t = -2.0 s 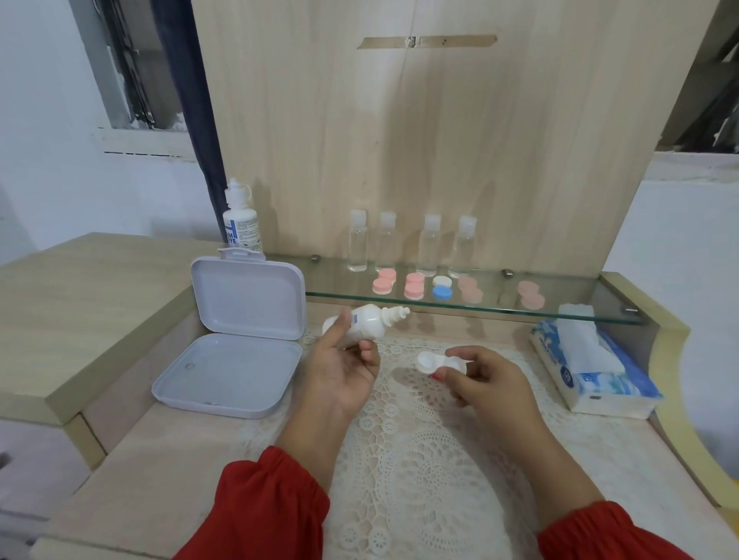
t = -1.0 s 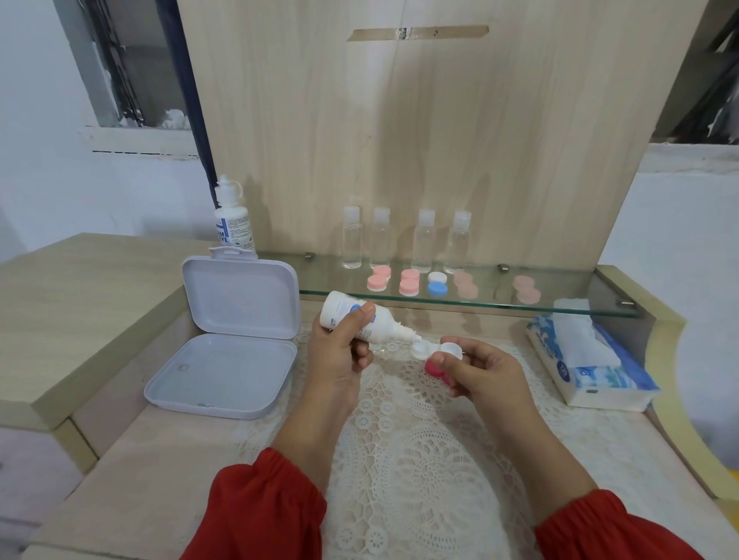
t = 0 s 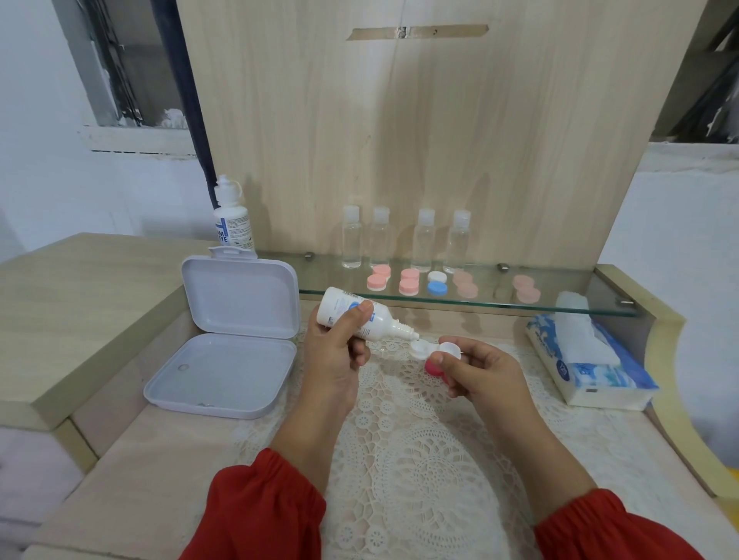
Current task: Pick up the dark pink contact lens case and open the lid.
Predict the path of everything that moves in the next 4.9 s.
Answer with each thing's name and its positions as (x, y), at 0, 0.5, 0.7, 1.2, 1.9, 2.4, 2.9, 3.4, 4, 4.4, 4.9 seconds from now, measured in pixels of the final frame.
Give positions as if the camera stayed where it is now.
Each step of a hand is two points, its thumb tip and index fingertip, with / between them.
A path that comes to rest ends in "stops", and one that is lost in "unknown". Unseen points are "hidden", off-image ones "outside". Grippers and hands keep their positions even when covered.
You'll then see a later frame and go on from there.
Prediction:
left hand: (370, 306)/(353, 306) (375, 306)/(353, 306) (370, 305)/(353, 305) (377, 306)/(353, 306) (369, 306)/(353, 307) (371, 306)/(352, 307) (370, 306)/(352, 307) (370, 305)/(352, 307) (370, 306)/(352, 307) (371, 305)/(353, 306) (386, 306)/(369, 306)

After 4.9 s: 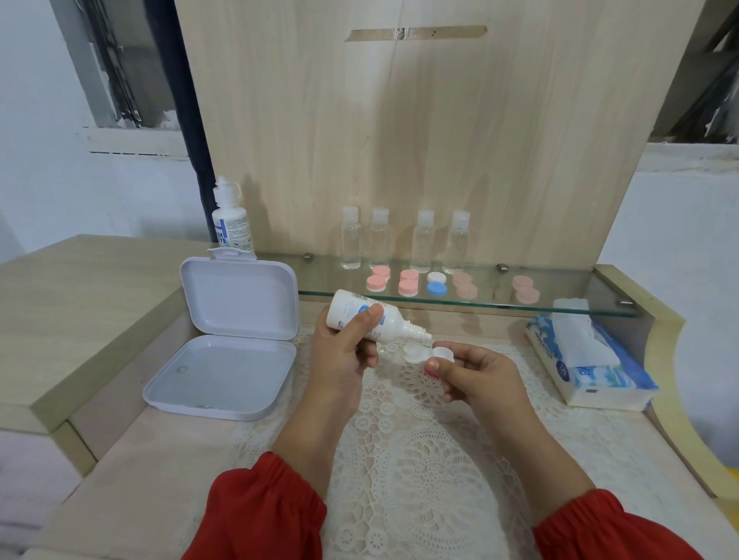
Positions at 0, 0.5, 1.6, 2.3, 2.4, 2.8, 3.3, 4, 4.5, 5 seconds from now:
white contact lens case base: (428, 354) (425, 357) (425, 357) (426, 357) (425, 357) (425, 357) (424, 357) (428, 372) (429, 396) (430, 397)
left hand: (386, 307)/(369, 308) (394, 319)/(377, 314) (394, 317)/(376, 312) (395, 319)/(377, 313) (393, 318)/(376, 313) (393, 318)/(376, 312) (393, 318)/(377, 312) (368, 305)/(364, 308) stops
right hand: (425, 363)/(430, 346) (422, 369)/(427, 348) (422, 369)/(426, 348) (422, 368)/(426, 347) (422, 368)/(426, 347) (422, 368)/(426, 347) (423, 369)/(426, 347) (423, 381)/(426, 364) (420, 411)/(429, 383) (484, 369)/(478, 351)

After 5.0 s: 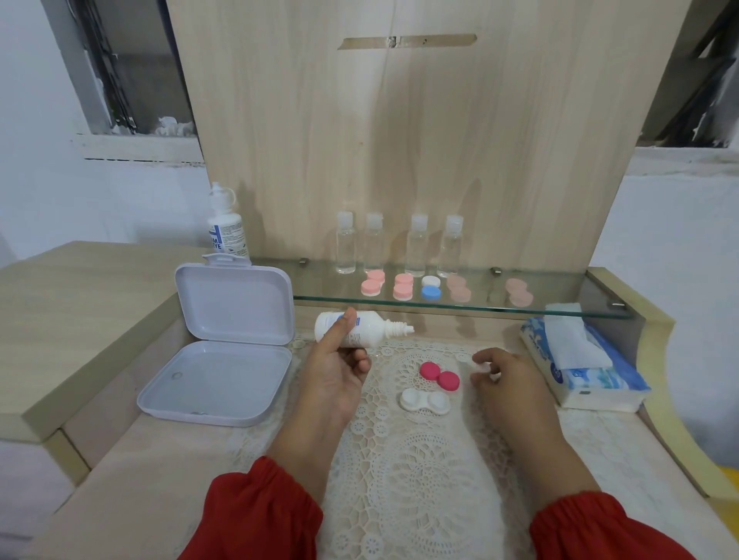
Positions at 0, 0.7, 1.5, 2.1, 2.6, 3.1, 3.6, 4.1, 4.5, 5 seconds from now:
small white solution bottle: (358, 329) (380, 339) (387, 337) (380, 336) (385, 338) (387, 339) (390, 339) (414, 359) (362, 338) (360, 339)
white bottle cap: (490, 367) (434, 343) (439, 344) (443, 339) (438, 343) (437, 345) (440, 346) (461, 345) (368, 296) (359, 307)
left hand: (359, 312)/(359, 320) (385, 323)/(388, 330) (394, 322)/(394, 329) (385, 321)/(389, 328) (390, 320)/(394, 331) (391, 322)/(398, 332) (396, 325)/(401, 331) (423, 387)/(417, 338) (378, 345)/(364, 316) (374, 329)/(339, 298)
right hand: (478, 372)/(473, 354) (441, 359)/(439, 335) (445, 344)/(437, 339) (446, 355)/(445, 334) (441, 353)/(439, 334) (443, 344)/(435, 360) (445, 344)/(439, 361) (480, 319)/(469, 378) (435, 405)/(442, 386) (433, 409)/(436, 392)

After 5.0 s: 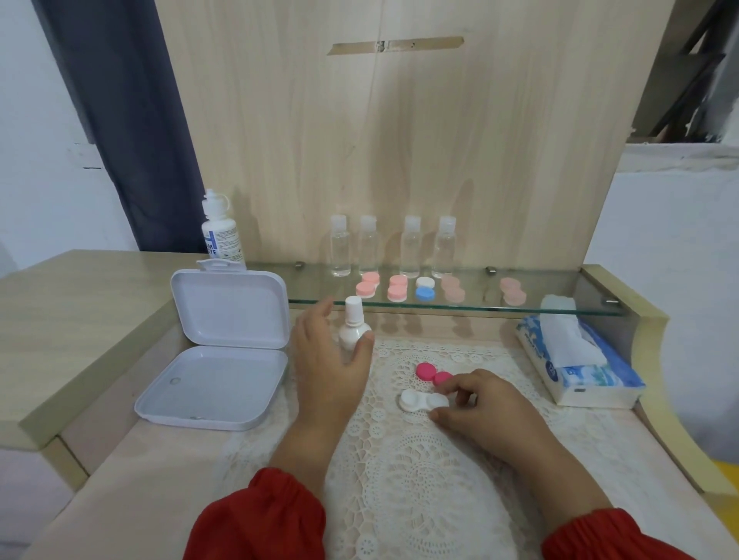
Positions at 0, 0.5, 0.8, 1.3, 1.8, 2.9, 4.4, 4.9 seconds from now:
dark pink lens case lid: (426, 371) (426, 371) (416, 379) (410, 370) (410, 366) (416, 395) stops
left hand: (368, 331)/(332, 300) (403, 379)/(427, 346) (409, 379)/(430, 346) (412, 374)/(421, 342) (417, 366)/(418, 342) (427, 399)/(420, 378) (432, 408)/(432, 366) (430, 406)/(428, 362)

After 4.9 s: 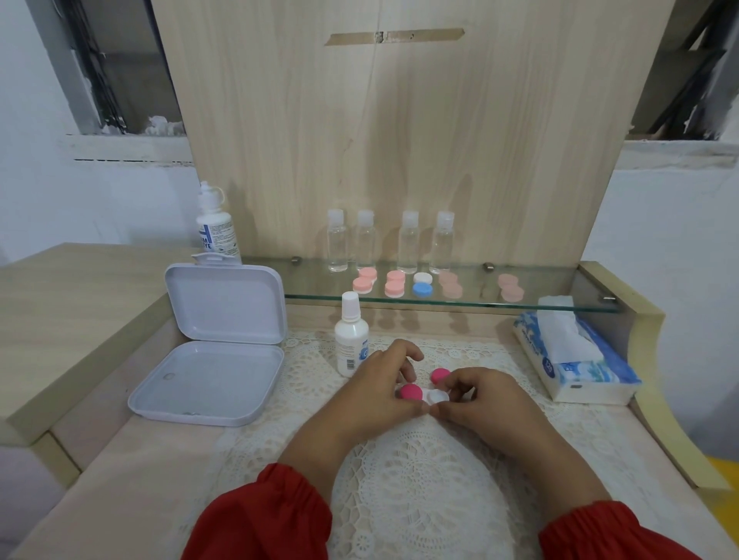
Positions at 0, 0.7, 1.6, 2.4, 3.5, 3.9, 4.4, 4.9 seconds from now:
dark pink lens case lid: (440, 375) (440, 375) (456, 380) (432, 389) stops
left hand: (427, 402)/(425, 358) (434, 403)/(427, 364) (423, 401)/(423, 380) stops
right hand: (430, 406)/(435, 394) (430, 405)/(434, 392) (452, 379)/(446, 372) (426, 393)/(424, 365) (425, 385)/(427, 340) (424, 390)/(428, 341) (427, 395)/(426, 342) (422, 399)/(434, 331)

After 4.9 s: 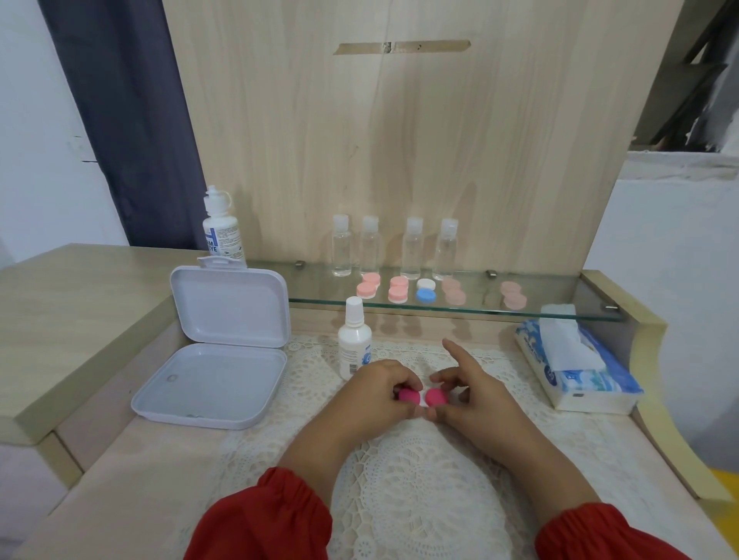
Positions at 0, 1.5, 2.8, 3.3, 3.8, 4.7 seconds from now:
white contact lens case base: (423, 400) (424, 398) (482, 304) (482, 296) stops
dark pink lens case lid: (409, 396) (410, 394) (479, 292) (479, 285) stops
dark pink lens case lid: (436, 397) (438, 397) (487, 310) (483, 298) stops
pale pink contact lens case: (513, 296) (513, 296) (513, 296) (515, 295) (517, 294) (433, 399)
left hand: (426, 405)/(427, 383) (426, 394)/(424, 379) (410, 383)/(416, 354) (408, 383)/(415, 355) (405, 385)/(414, 358) (424, 396)/(438, 377)
right hand: (424, 405)/(436, 338) (429, 410)/(432, 353) (474, 310)/(478, 295) (479, 293)/(487, 280) (517, 300)/(530, 296) (438, 402)/(430, 379)

